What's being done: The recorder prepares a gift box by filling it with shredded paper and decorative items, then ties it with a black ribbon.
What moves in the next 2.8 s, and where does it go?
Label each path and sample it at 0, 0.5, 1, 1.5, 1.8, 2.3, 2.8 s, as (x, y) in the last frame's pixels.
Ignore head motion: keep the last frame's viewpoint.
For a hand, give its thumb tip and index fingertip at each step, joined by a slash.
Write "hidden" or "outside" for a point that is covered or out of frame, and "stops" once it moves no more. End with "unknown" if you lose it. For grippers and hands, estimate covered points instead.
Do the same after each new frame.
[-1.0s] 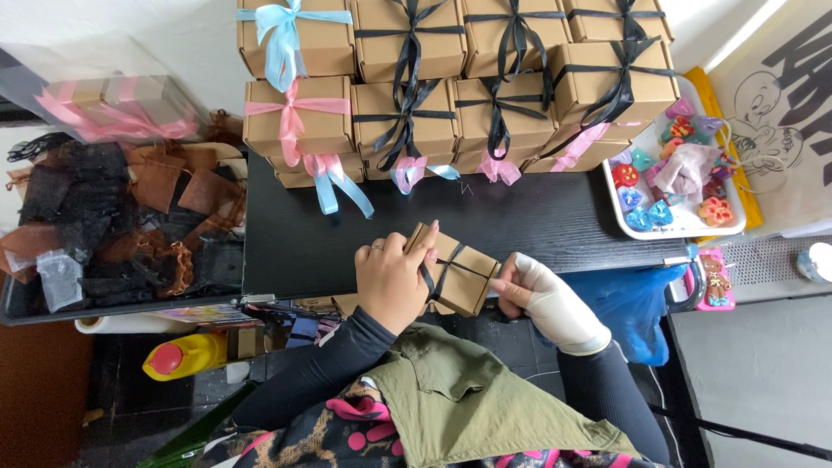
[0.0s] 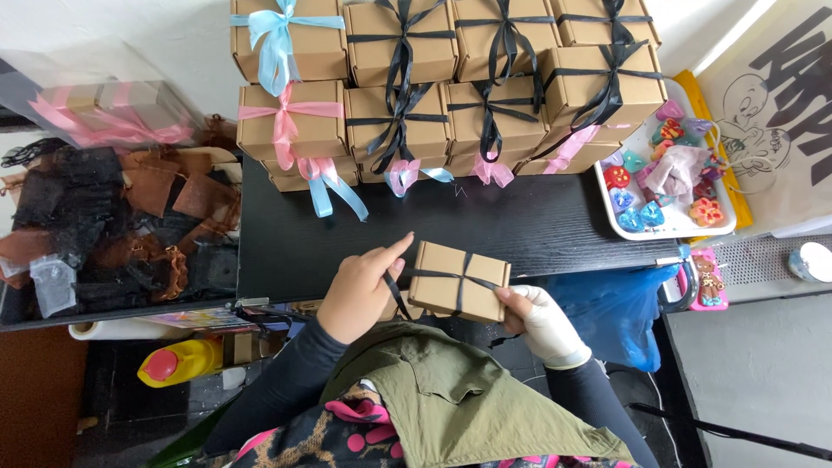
small brown cardboard gift box: (459, 281) (546, 294) (551, 265) (494, 263) (451, 266) (434, 263) (435, 264)
black ribbon: (460, 278) (516, 296) (524, 267) (490, 261) (456, 269) (437, 261) (435, 255)
left hand: (403, 260)/(408, 232) (396, 318)/(424, 325) (454, 306)/(473, 311) (422, 295)/(453, 286) (426, 275)/(425, 248) (417, 264)/(398, 227) (421, 265)/(383, 227)
right hand: (504, 288)/(511, 313) (536, 282)/(510, 276) (525, 266)/(512, 284) (515, 274)/(494, 266) (498, 277)/(479, 268) (476, 269)/(496, 282) (479, 235)/(471, 257)

